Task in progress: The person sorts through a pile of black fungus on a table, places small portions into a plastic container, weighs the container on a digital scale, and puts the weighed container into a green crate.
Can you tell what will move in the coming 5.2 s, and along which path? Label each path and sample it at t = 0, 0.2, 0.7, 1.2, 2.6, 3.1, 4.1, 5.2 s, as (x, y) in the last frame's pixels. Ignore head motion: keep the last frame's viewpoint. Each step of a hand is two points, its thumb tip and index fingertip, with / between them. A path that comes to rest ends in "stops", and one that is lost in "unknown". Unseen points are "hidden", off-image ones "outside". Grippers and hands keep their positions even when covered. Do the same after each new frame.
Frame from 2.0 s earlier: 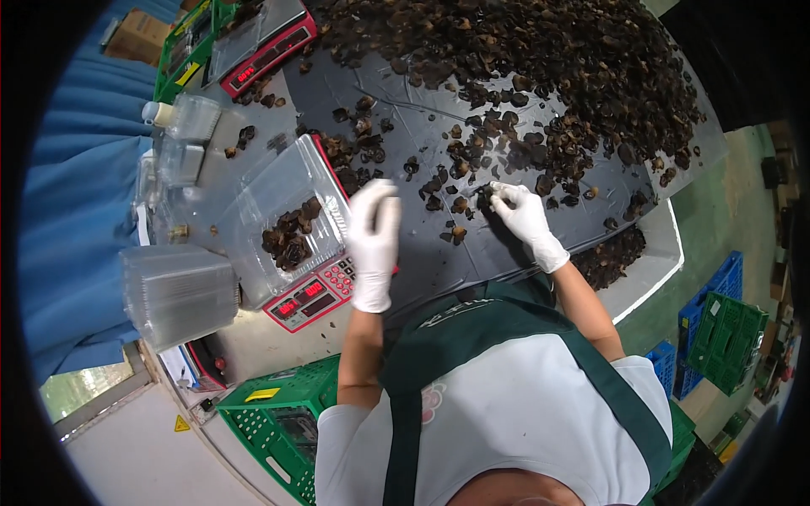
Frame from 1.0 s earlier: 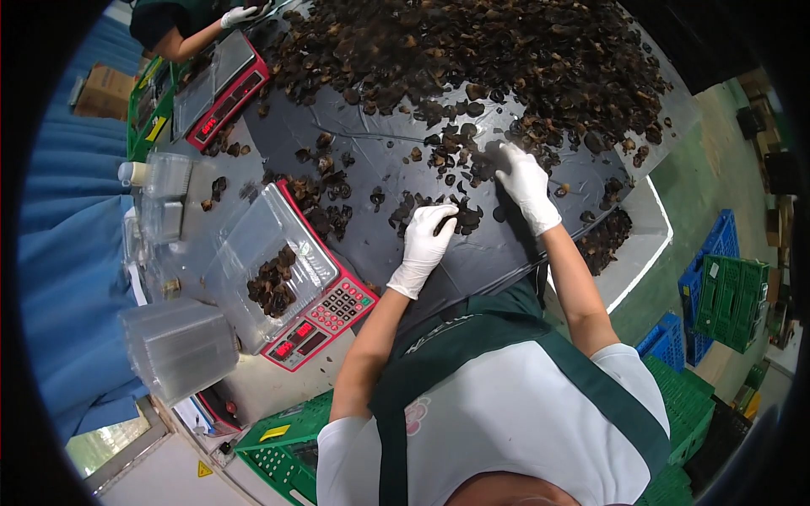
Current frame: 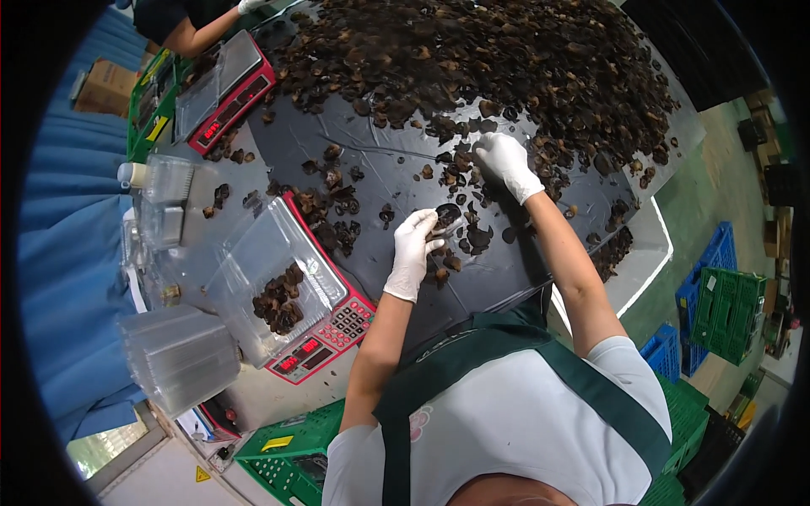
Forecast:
handful of black fungus: (445, 218) (432, 197) (449, 136) (403, 211) (427, 138) (392, 186) (416, 263) (291, 302)
left hand: (432, 215)/(436, 211) (419, 189)/(424, 187) (446, 151)/(446, 134) (392, 208)/(398, 193) (430, 140)/(428, 122) (388, 171)/(387, 166) (398, 246)/(421, 238) (325, 282)/(311, 270)
right hand: (478, 149)/(483, 143) (486, 165)/(491, 163) (486, 142)/(486, 130) (501, 145)/(495, 150) (529, 156)/(508, 156) (446, 139)/(448, 124) (471, 260)/(467, 240) (583, 210)/(570, 199)

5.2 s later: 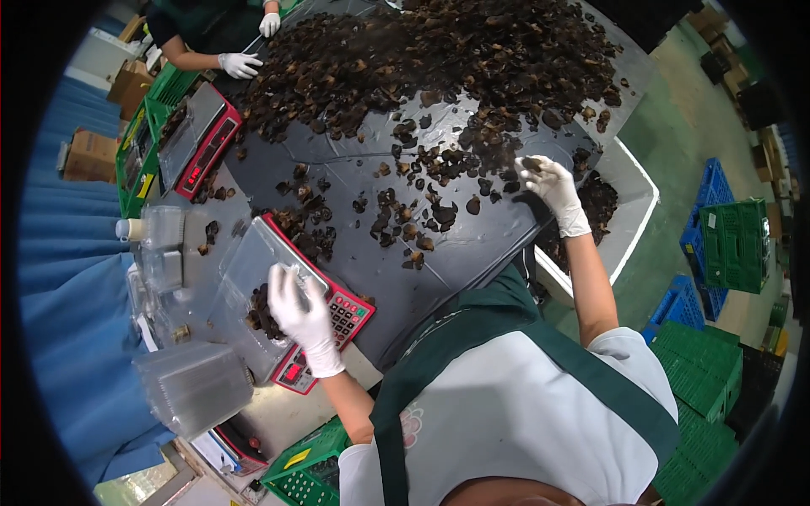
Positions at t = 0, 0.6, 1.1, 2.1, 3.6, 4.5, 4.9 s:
handful of black fungus: hidden hidden (428, 217) (447, 251) (417, 236) (420, 237) (431, 242)
left hand: (306, 279)/(292, 268) (445, 217)/(444, 210) (425, 217)/(421, 199) (445, 230)/(453, 228) (396, 217)/(419, 213) (401, 222)/(422, 212) (407, 227)/(426, 220)
right hand: (543, 165)/(528, 159) (509, 155)/(513, 154) (511, 152)/(512, 153) (494, 150)/(493, 143) (453, 142)/(452, 136) (460, 146)/(451, 138) (433, 180)/(430, 168)

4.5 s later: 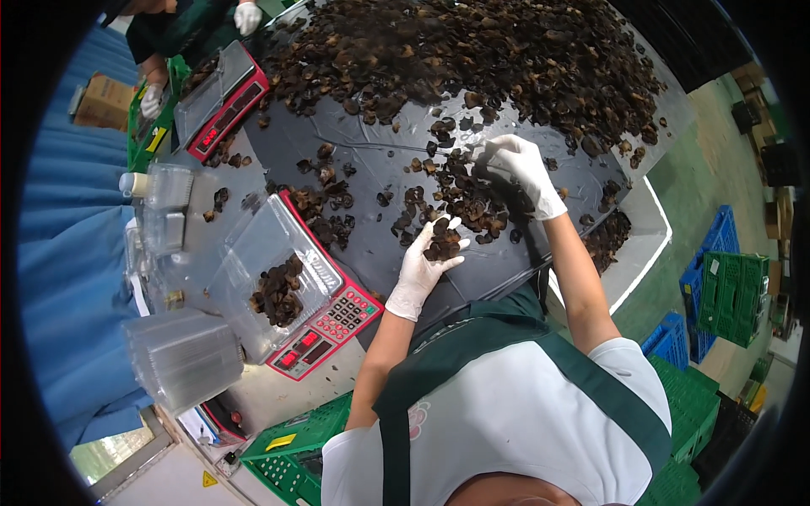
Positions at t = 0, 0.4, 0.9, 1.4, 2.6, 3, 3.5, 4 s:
handful of black fungus: (442, 242) (451, 248) (446, 254) (465, 296) (449, 269) (442, 268) (311, 289) (278, 285)
left hand: (425, 224)/(447, 216) (429, 229)/(450, 226) (422, 236)/(442, 225) (467, 274)/(482, 281) (459, 262)/(463, 260) (427, 246)/(444, 236) (287, 282)/(297, 264) (290, 281)/(261, 271)
right hand: (497, 156)/(489, 146) (465, 186)/(463, 173) (464, 234)/(461, 219) (501, 200)/(503, 201) (494, 240)/(494, 223) (451, 292)/(437, 261) (503, 232)/(499, 214) (484, 272)/(482, 246)

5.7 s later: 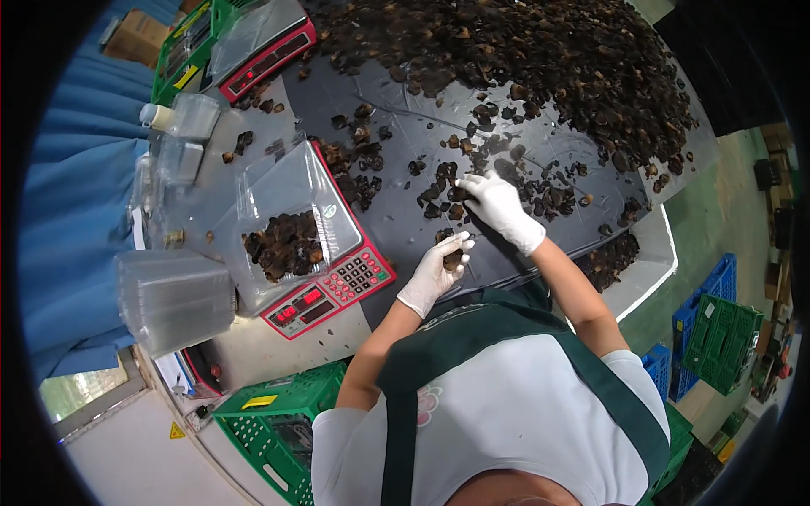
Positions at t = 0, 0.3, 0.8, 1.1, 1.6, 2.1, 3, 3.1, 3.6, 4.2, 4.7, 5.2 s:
handful of black fungus: (452, 257) (448, 246) (442, 243) (440, 241) (419, 241) (430, 247) (425, 195) (405, 214) (286, 237) hidden hidden hidden
left hand: (456, 237)/(465, 235) (430, 223)/(453, 221) (425, 221)/(445, 219) (431, 224)/(436, 221) (414, 222)/(420, 217) (429, 224)/(436, 222) (436, 192)/(431, 187) (415, 206)/(412, 201) (283, 233)/(270, 225) (355, 355)/(351, 351) (399, 397)/(397, 385) (403, 395)/(400, 387)
right hand: (472, 197)/(467, 183) (461, 227)/(456, 206) (449, 182)/(448, 173) (457, 185)/(453, 175) (493, 114)/(491, 104) (456, 158)/(443, 147) (452, 141)/(447, 133) (423, 159)/(416, 149) (310, 247)/(290, 227) (384, 142)/(381, 132) (399, 146)/(399, 139) (426, 151)/(427, 144)

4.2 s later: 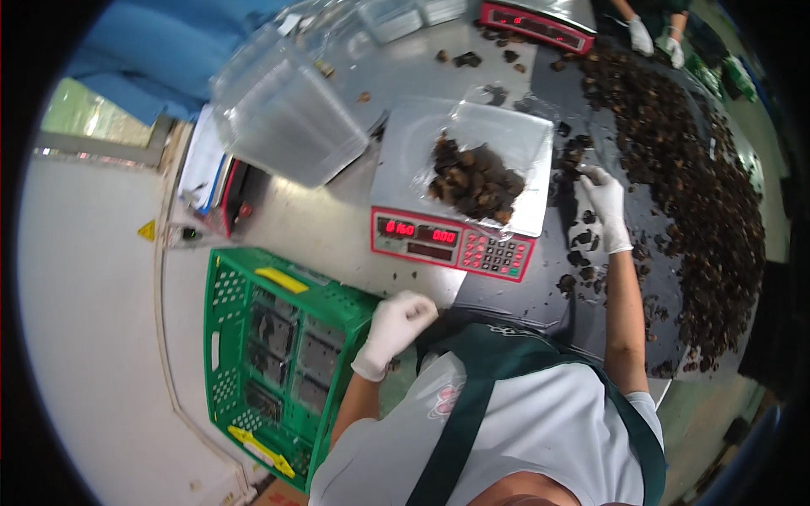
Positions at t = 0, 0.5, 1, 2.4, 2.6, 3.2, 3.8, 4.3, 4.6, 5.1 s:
piece of black fungus: hidden hidden hidden hidden hidden hidden hidden (585, 152) (521, 161) hidden
left hand: (432, 313)/(430, 307) (430, 376)/(437, 364) (434, 375)/(436, 367) (424, 356)/(421, 352) (431, 347)/(425, 345) (431, 359)/(436, 354) (434, 358)/(431, 353) (440, 344)/(441, 337) (403, 366)/(410, 362) (402, 241)/(397, 226)
right hand: (582, 176)/(583, 167) (588, 189)/(589, 183) (598, 210)/(599, 205) (579, 164)/(584, 147) (560, 159)/(572, 129) (607, 194)/(604, 187) (579, 170)/(582, 155) (580, 159)/(583, 140) (518, 171)/(514, 140) (528, 198)/(525, 181)

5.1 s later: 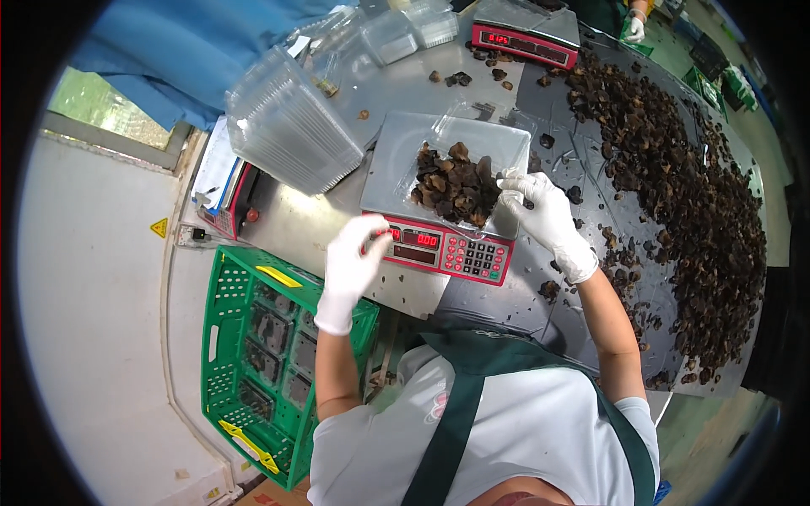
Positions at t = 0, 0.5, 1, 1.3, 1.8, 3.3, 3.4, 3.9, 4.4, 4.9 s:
clear plastic clamshell container: (463, 170) (463, 170) (463, 170) (463, 170) (463, 170) (471, 190) (472, 192) (473, 284) (456, 305) (450, 311)
left hand: (387, 238)/(382, 223) (384, 171)/(380, 163) (380, 164)/(373, 156) (408, 180)/(402, 165) (372, 181)/(368, 172) (428, 224)/(427, 215) (431, 228)/(427, 218) (416, 252)/(411, 244) (399, 268)/(388, 269) (398, 274)/(390, 269)
right hand: (507, 202)/(505, 187) (506, 207)/(508, 202) (652, 372)/(659, 370) (626, 296)/(632, 288) (560, 213)/(564, 203) (521, 215)/(522, 216) (522, 221)/(526, 221) (544, 249)/(540, 247) (528, 268)/(523, 264) (522, 272)/(514, 265)

